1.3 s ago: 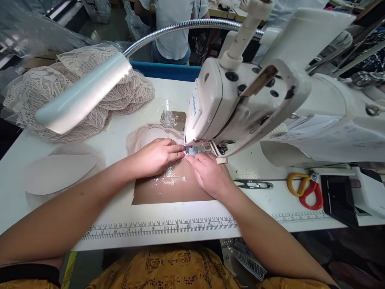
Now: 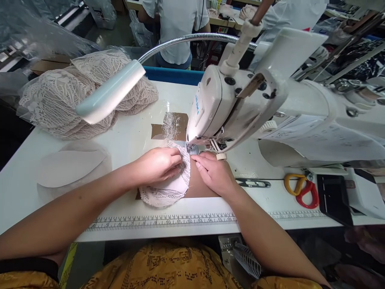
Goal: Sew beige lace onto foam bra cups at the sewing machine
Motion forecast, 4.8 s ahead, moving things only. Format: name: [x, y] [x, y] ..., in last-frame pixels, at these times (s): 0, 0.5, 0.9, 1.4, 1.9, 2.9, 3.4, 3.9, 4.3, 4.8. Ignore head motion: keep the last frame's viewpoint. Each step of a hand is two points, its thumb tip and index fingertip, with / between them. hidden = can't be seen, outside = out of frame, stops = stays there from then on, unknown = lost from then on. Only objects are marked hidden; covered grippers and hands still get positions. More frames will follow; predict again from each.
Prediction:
beige lace-covered foam bra cup: [164, 177] [165, 171] [166, 163] [166, 153] [166, 150] [164, 149] [164, 147] [164, 148] [162, 149] [160, 147]
left hand: [180, 168]/[180, 164] [180, 166]/[188, 156] [178, 160]/[188, 156] [179, 155]/[186, 151] [182, 157]/[187, 153] [179, 166]/[187, 159] [180, 167]/[188, 159] [184, 166]/[188, 155] [182, 167]/[185, 157] [182, 171]/[187, 165]
right hand: [199, 162]/[189, 159] [196, 163]/[188, 157] [195, 162]/[187, 156] [195, 163]/[187, 158] [194, 162]/[187, 156] [197, 163]/[187, 157] [194, 168]/[185, 164] [197, 165]/[187, 160] [202, 164]/[190, 156] [196, 166]/[187, 161]

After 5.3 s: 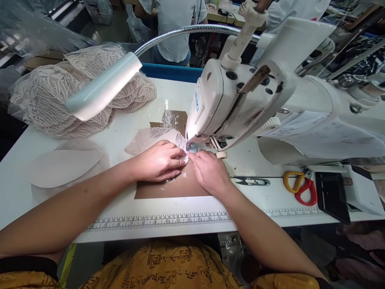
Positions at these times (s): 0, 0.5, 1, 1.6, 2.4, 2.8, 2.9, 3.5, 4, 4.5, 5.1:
beige lace-covered foam bra cup: [158, 147] [157, 146] [156, 142] [151, 134] [143, 134] stops
beige foam bra cup with lace and mesh: [68, 168] [68, 168] [68, 168] [68, 168] [66, 180] [97, 219] [134, 238] [171, 200] [172, 189] [171, 187] [170, 179]
left hand: [181, 172]/[187, 165] [181, 171]/[185, 166] [180, 160]/[185, 154] [172, 143]/[177, 138] [76, 149]/[58, 155] [85, 207]/[91, 188] [125, 214]/[137, 180] [183, 175]/[178, 170] [178, 159]/[181, 153] [180, 162]/[183, 157] [182, 166]/[186, 150]
right hand: [198, 162]/[188, 154] [194, 167]/[186, 163] [196, 161]/[186, 153] [196, 162]/[186, 156] [196, 164]/[186, 157] [195, 164]/[186, 157] [195, 164]/[186, 158] [187, 179]/[186, 181] [189, 172]/[193, 178] [189, 169]/[188, 165] [191, 164]/[189, 157]

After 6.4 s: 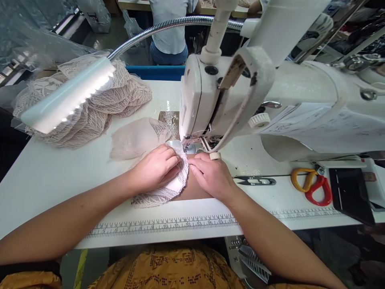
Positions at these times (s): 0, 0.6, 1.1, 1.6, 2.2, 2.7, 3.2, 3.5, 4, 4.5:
beige foam bra cup with lace and mesh: [162, 177] [162, 176] [161, 175] [161, 176] [161, 177] [161, 177] [160, 171] [160, 171] stops
left hand: [181, 166]/[181, 163] [180, 159]/[176, 165] [180, 160]/[176, 166] [180, 166]/[181, 160] [180, 159]/[178, 163] [181, 163]/[178, 164] [178, 155]/[177, 157] [182, 165]/[182, 161] [172, 159]/[173, 152] [163, 159]/[160, 155]
right hand: [194, 164]/[187, 166] [187, 160]/[187, 162] [190, 163]/[187, 168] [189, 163]/[186, 167] [191, 162]/[186, 166] [193, 165]/[190, 169] [195, 163]/[186, 160] [197, 162]/[186, 156] [187, 172]/[180, 170] [178, 184]/[174, 176]

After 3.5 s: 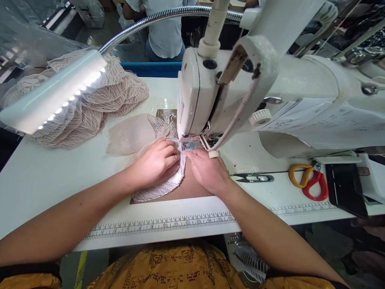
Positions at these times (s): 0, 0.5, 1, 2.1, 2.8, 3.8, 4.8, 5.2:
beige foam bra cup with lace and mesh: [159, 170] [158, 169] [156, 169] [157, 164] [157, 164] [160, 160] [159, 153] [160, 152]
left hand: [181, 164]/[181, 160] [170, 158]/[171, 151] [162, 158]/[158, 154] [174, 166]/[182, 162] [171, 164]/[182, 156] [174, 159]/[183, 153] [171, 166]/[181, 161] [176, 162]/[183, 154]
right hand: [195, 161]/[185, 155] [186, 171]/[179, 169] [177, 183]/[173, 175] [177, 179]/[175, 174] [191, 162]/[182, 155] [192, 162]/[184, 160] [190, 167]/[181, 165] [194, 164]/[183, 158]

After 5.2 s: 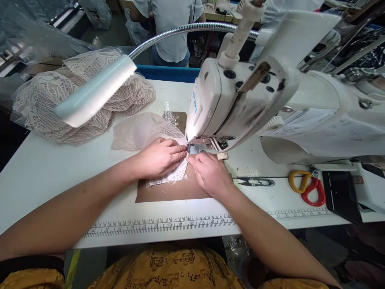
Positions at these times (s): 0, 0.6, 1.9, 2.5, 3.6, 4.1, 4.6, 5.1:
beige foam bra cup with lace and mesh: [166, 153] [166, 150] [164, 147] [163, 143] [155, 154] [154, 153] [156, 153] [157, 148]
left hand: [182, 163]/[188, 155] [181, 168]/[186, 153] [182, 167]/[189, 159] [180, 158]/[187, 151] [174, 173]/[173, 177] [176, 167]/[172, 171] [183, 175]/[187, 164] [184, 171]/[187, 160]
right hand: [198, 166]/[187, 160] [198, 168]/[188, 164] [196, 170]/[188, 167] [199, 164]/[188, 158] [199, 165]/[190, 158] [187, 168]/[186, 172] [190, 176]/[190, 178] [194, 171]/[189, 169]

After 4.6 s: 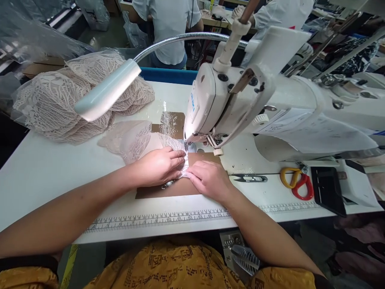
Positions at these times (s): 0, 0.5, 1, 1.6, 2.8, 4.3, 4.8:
beige foam bra cup with lace and mesh: [155, 151] [156, 147] [154, 144] [155, 143] [155, 142] [157, 180] [158, 186]
left hand: [182, 172]/[185, 162] [182, 168]/[186, 158] [178, 157]/[183, 152] [176, 160]/[181, 158] [181, 155]/[178, 159] [177, 192]/[171, 172] [176, 167]/[168, 165]
right hand: [188, 173]/[188, 175] [192, 168]/[187, 167] [195, 166]/[186, 157] [195, 168]/[187, 163] [192, 160]/[187, 154] [188, 168]/[190, 174] [189, 171]/[197, 178]

